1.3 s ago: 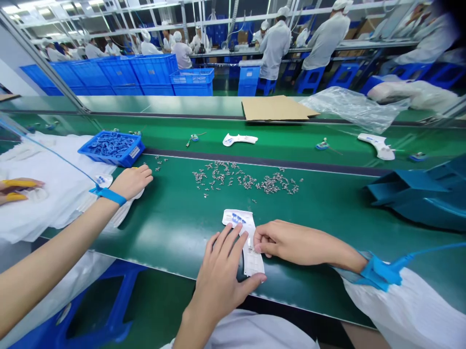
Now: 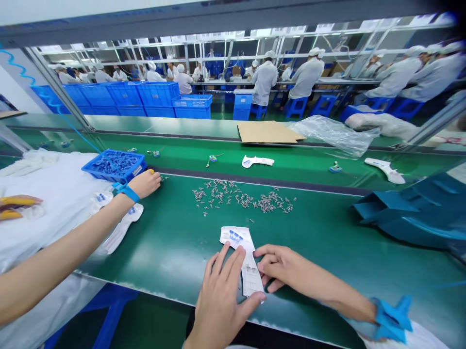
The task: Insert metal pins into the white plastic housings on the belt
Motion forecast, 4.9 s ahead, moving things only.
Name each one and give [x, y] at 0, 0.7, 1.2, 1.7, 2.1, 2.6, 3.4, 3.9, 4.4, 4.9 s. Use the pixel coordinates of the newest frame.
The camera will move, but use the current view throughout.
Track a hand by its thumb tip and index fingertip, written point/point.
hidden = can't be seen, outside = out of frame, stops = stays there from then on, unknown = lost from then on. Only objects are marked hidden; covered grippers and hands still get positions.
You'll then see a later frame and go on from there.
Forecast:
white plastic housing with blue inserts: [245, 256] [244, 152] [335, 169] stops
white plastic housing with blue inserts: [125, 225] [125, 225] [126, 209] [151, 246] [231, 256] [242, 261] [242, 261] [242, 261] [243, 269] [243, 249]
pile of small metal pins: [244, 198] [244, 198] [244, 198] [238, 196] [230, 196] [231, 196] [243, 196] [246, 196] [238, 196] [238, 196]
right hand: [253, 267]/[254, 263] [238, 163]/[240, 168] [289, 194]/[289, 182] [265, 200]/[275, 185] [250, 198]/[255, 184] [268, 205]/[266, 190] [272, 199]/[272, 187] [279, 198]/[274, 185] [292, 195]/[285, 194] [267, 257]/[257, 242]

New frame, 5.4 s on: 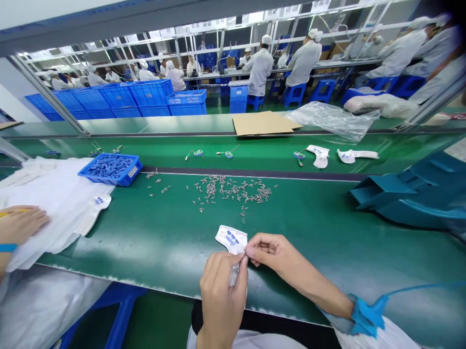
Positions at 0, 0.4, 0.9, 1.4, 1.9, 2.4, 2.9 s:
white plastic housing with blue inserts: [234, 244] [236, 256] [237, 255] [238, 252] [237, 254] [237, 254] [236, 249]
left hand: [242, 261]/[247, 261] [240, 283]/[238, 257] [247, 290]/[240, 255] [245, 288]/[239, 254] [238, 281]/[236, 251] [243, 282]/[237, 250] [246, 277]/[237, 248]
right hand: [243, 250]/[245, 257] [243, 264]/[245, 271] [242, 268]/[246, 281] [241, 268]/[241, 269] [275, 200]/[267, 197] [280, 186]/[279, 188] [244, 261]/[247, 271]

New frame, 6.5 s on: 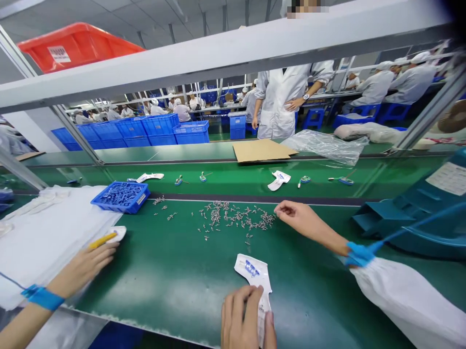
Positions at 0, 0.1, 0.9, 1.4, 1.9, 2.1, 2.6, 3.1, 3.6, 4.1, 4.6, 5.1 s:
white plastic housing with blue inserts: hidden [259, 278] [260, 302] [260, 302] [260, 284] [259, 284] [258, 284] [258, 284] [258, 284] [252, 282] stops
right hand: [275, 216]/[274, 218] [269, 235]/[268, 237] [256, 273]/[259, 273] [255, 275]/[256, 277] [261, 307]/[262, 320] [262, 306]/[265, 318] [264, 305]/[268, 317] [264, 302]/[269, 316] [265, 302]/[270, 312] [257, 307]/[259, 316] [264, 327]/[262, 319] [264, 318]/[269, 318]

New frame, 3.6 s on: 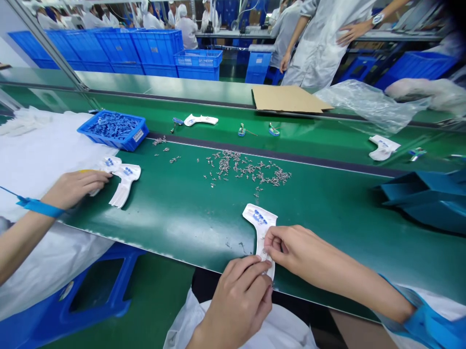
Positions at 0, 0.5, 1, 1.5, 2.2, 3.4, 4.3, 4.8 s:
white plastic housing with blue inserts: [263, 231] [260, 230] [260, 230] [260, 232] [262, 231] [262, 232] [244, 180] [253, 99]
white plastic housing with blue inserts: [126, 182] [126, 182] [126, 182] [126, 182] [126, 182] [126, 182] [126, 182] [146, 196]
left hand: [268, 286]/[274, 288] [258, 267]/[267, 265] [260, 269]/[277, 266] [257, 266]/[263, 246] [256, 257]/[264, 255] [260, 260]/[261, 238] [226, 231]/[222, 203] [147, 223]/[147, 211]
right hand: [268, 245]/[270, 253] [265, 251]/[263, 257] [274, 269]/[267, 260] [267, 258]/[270, 258] [261, 255]/[265, 257] [264, 249]/[269, 243] [245, 193]/[256, 196] [240, 136]/[239, 138]

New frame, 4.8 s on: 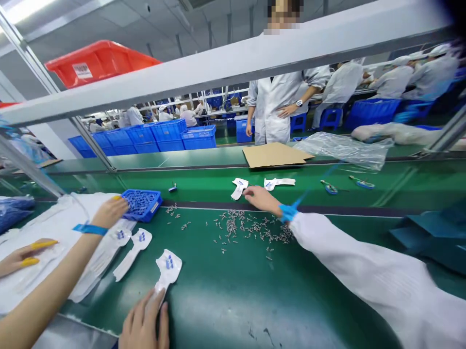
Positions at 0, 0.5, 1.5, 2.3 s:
white plastic housing with blue inserts: [166, 274] [188, 282] [267, 312] [264, 309]
right hand: [243, 201]/[243, 202] [272, 263]/[270, 269] [277, 329]/[284, 340] [287, 338]/[290, 344]

